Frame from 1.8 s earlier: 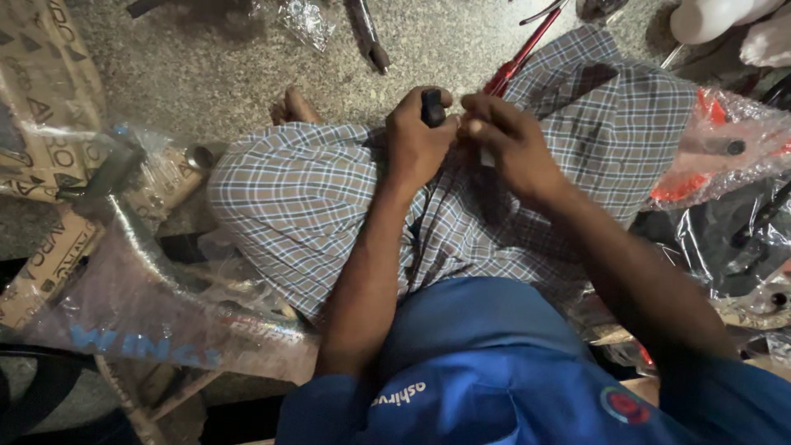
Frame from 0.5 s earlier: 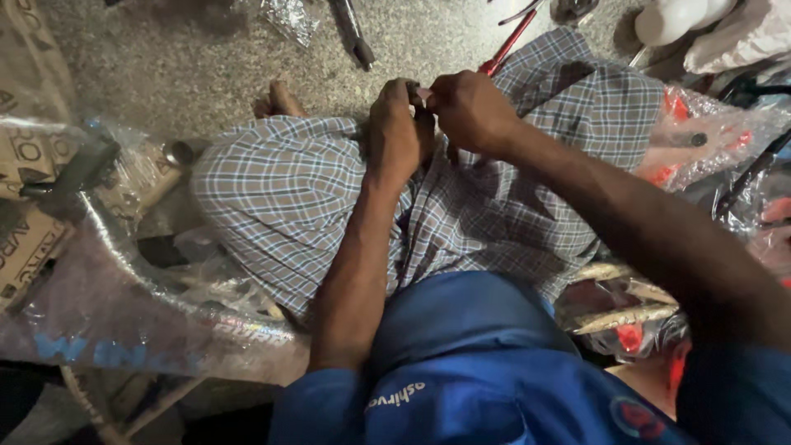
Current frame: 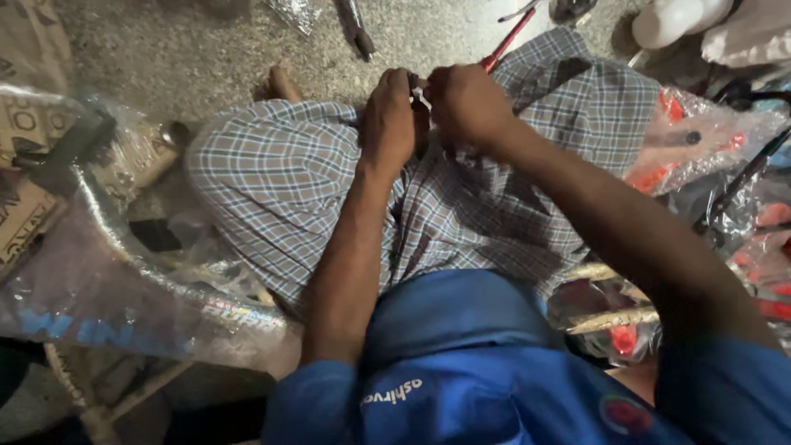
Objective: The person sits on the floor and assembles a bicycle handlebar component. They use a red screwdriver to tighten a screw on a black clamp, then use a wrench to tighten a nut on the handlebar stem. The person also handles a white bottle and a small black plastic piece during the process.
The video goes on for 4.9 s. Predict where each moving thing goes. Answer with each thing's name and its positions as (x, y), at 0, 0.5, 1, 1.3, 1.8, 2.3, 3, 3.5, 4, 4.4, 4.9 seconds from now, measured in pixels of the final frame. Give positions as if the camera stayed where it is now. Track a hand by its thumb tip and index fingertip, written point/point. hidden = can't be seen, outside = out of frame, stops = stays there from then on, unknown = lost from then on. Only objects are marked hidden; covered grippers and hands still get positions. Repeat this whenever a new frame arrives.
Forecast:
black ring clamp: (417, 91) (416, 90) (421, 106) (420, 108) (419, 91) (413, 89) (402, 61) (432, 29) (439, 29) (436, 38) (436, 38)
red screwdriver: (504, 46) (504, 46) (504, 46) (504, 46) (504, 46) (504, 46) (504, 46) (460, 54) (436, 113) (428, 110) (508, 97)
black-handled knife: hidden hidden (461, 68) (495, 89) (543, 120) (522, 113) (576, 45) (608, 3) stops
left hand: (414, 105)/(412, 83) (429, 100)/(405, 52) (406, 84)/(432, 60) (400, 80)/(434, 63) (436, 92)/(426, 86) (424, 99)/(414, 84) (417, 68)/(396, 31) (416, 30)/(429, 37) (442, 55)/(442, 33) (402, 38)/(417, 29) (454, 80)/(458, 61)
right hand: (425, 93)/(433, 93) (469, 98)/(469, 73) (467, 89)/(458, 86) (457, 98)/(440, 83) (453, 110)/(457, 86) (430, 105)/(441, 89) (539, 23)/(541, 14) (448, 126)/(437, 102) (434, 156)/(431, 134) (426, 149)/(432, 133) (520, 127)/(521, 93)

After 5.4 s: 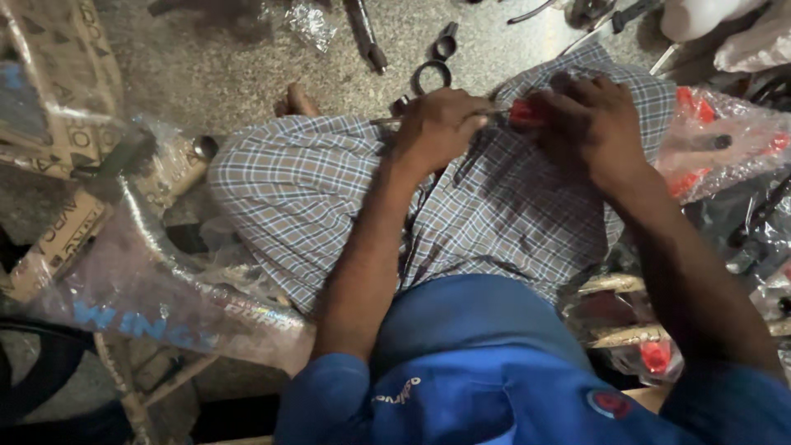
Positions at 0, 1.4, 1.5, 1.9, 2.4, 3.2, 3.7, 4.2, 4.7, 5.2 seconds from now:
red screwdriver: (513, 112) (542, 59) (539, 51) (529, 39) (518, 29) (527, 27) (522, 35) (517, 42) (512, 107) (513, 133)
left hand: (483, 121)/(491, 108) (445, 64)/(441, 56) (446, 63)/(444, 57) (450, 62)/(448, 61) (451, 56)/(450, 58) (481, 56)/(481, 41) (475, 61)/(483, 49) (476, 60)/(480, 48) (428, 83)/(415, 71) (460, 71)/(443, 48)
right hand: (538, 135)/(539, 94) (554, 68)/(580, 38) (545, 64)/(569, 33) (533, 41)/(554, 8) (525, 24)/(534, 9) (541, 12)/outside unknown

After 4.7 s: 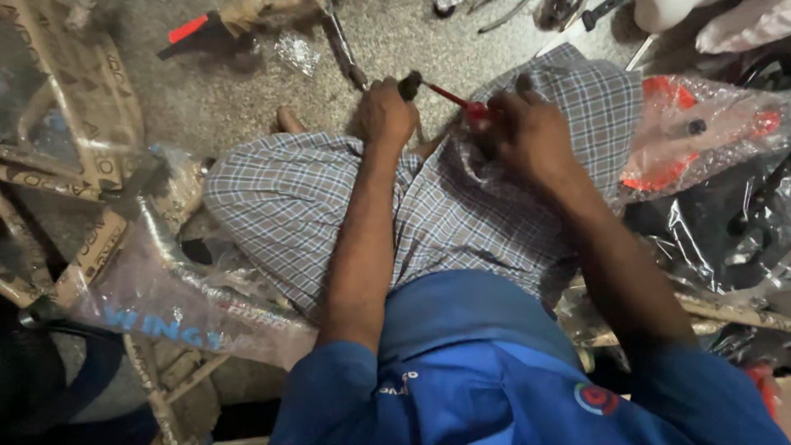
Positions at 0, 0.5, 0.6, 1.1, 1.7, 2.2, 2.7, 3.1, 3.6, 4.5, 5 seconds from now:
black ring clamp: (409, 87) (409, 71) (405, 71) (401, 80) (419, 87) (431, 91) (427, 89) hidden hidden hidden hidden
red screwdriver: (471, 109) (475, 133) (488, 127) (478, 129) (499, 110) (494, 87) (479, 84) (436, 72) (455, 67) (432, 86) (456, 128)
left hand: (407, 98)/(394, 89) (424, 82)/(407, 63) (423, 82)/(404, 62) (417, 83)/(400, 73) (423, 101)/(428, 88) (421, 96)/(424, 85) (416, 98)/(421, 88) (434, 93)/(429, 80) (435, 86)/(431, 83) (427, 104)/(428, 93) (405, 109)/(397, 88)
right hand: (485, 127)/(488, 107) (477, 157)/(480, 145) (489, 155)/(488, 145) (483, 160)/(490, 134) (504, 129)/(518, 109) (505, 100)/(499, 82) (493, 96)/(483, 82) (444, 46)/(453, 39) (453, 33)/(456, 22) (396, 15)/(409, 21) (463, 133)/(479, 125)

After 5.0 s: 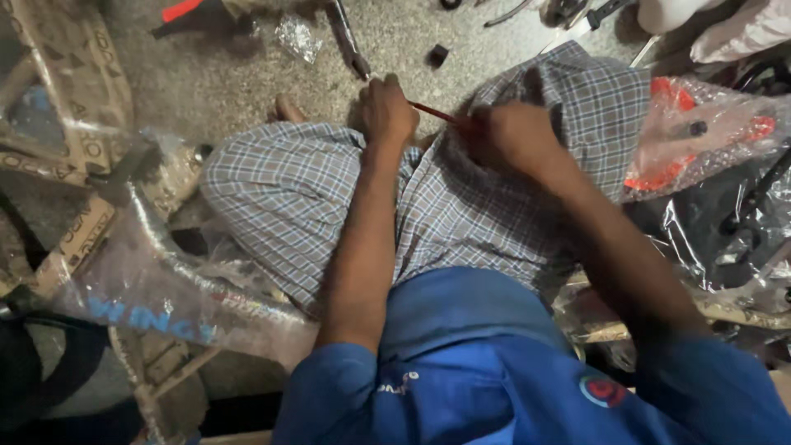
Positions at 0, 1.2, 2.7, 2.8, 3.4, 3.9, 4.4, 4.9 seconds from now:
black ring clamp: hidden (397, 109) (410, 144) (412, 145) (413, 154) (390, 146) (393, 149) (401, 152)
red screwdriver: (457, 122) (455, 137) (440, 104) (438, 106) (472, 100) (495, 164) (509, 167) (510, 166)
left hand: (404, 100)/(396, 78) (402, 118)/(395, 105) (430, 149)/(413, 134) (432, 152)/(414, 137) (415, 132)/(422, 126) (369, 122)/(398, 113) (375, 125)/(402, 121) (390, 131)/(404, 120)
right hand: (465, 128)/(482, 119) (479, 167)/(462, 135) (423, 142)/(423, 120) (422, 141)/(422, 125) (431, 127)/(430, 122) (511, 205)/(514, 153) (532, 209)/(534, 168) (533, 203)/(533, 167)

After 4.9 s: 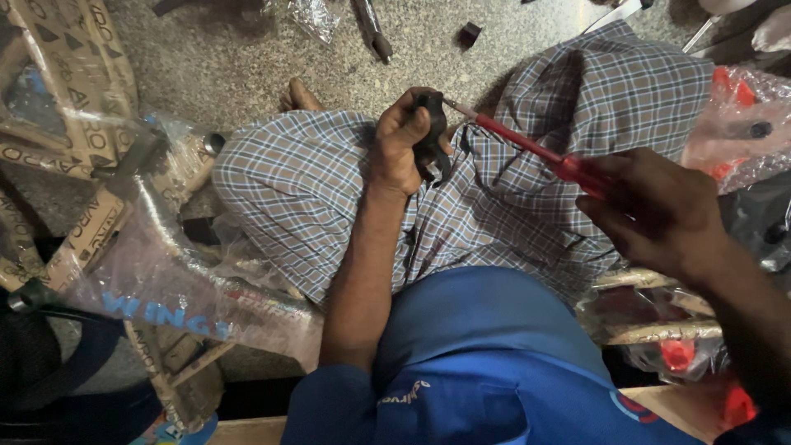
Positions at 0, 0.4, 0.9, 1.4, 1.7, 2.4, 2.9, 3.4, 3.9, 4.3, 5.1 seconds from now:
black ring clamp: (431, 136) (435, 138) (433, 120) (447, 118) (442, 117) (427, 101) (426, 108) (438, 119) (429, 103) (434, 103) (447, 97)
red screwdriver: (559, 162) (555, 160) (541, 147) (528, 144) (524, 131) (522, 150) (523, 89) (472, 81) (537, 151) (532, 148) (584, 6)
left hand: (422, 113)/(436, 98) (444, 119)/(445, 103) (446, 115)/(442, 96) (455, 124)/(442, 114) (448, 119)/(438, 105) (439, 100)/(425, 79) (451, 101)/(430, 96) (452, 109)/(444, 83) (447, 107)/(441, 85) (455, 105)/(440, 99) (459, 94)/(437, 71)
right hand: (579, 204)/(586, 166) (588, 204)/(574, 165) (563, 186)/(551, 151) (575, 193)/(536, 145) (548, 139)/(530, 111) (544, 176)/(539, 142) (496, 144)/(517, 97) (460, 133)/(467, 97) (557, 206)/(557, 151) (548, 189)/(536, 152) (578, 29)/(575, 2)

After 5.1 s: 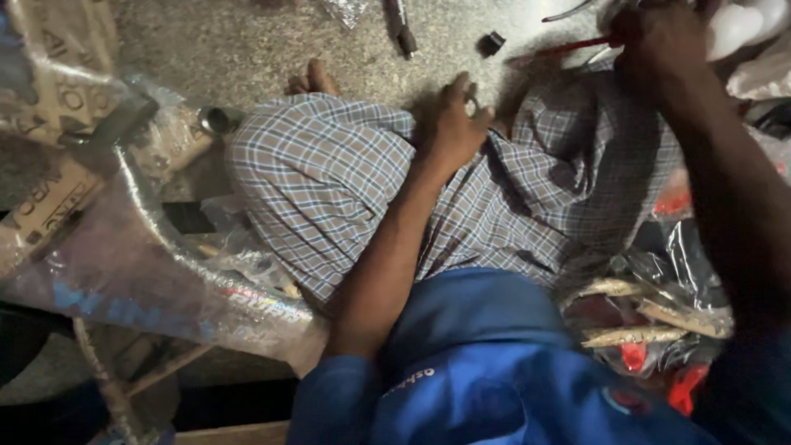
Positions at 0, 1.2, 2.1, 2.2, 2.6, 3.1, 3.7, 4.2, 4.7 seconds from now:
black ring clamp: (471, 105) (452, 124) stops
red screwdriver: (603, 41) (596, 81) stops
wrapped handlebar with stem and orange grip: (397, 15) outside outside outside outside outside outside outside outside
small black plastic sleeve: (492, 43) hidden hidden hidden hidden (469, 68) (472, 74) (465, 79) (478, 55)
left hand: (487, 103)/(468, 77) outside outside outside outside outside outside outside outside
right hand: (606, 61)/(608, 35) (515, 49)/(510, 37) (512, 40)/(499, 44) (497, 55)/(494, 42) (490, 54)/(478, 42) (484, 43)/(465, 41) (491, 38)/(478, 64) (479, 50)/(476, 71) (535, 10)/(476, 29)

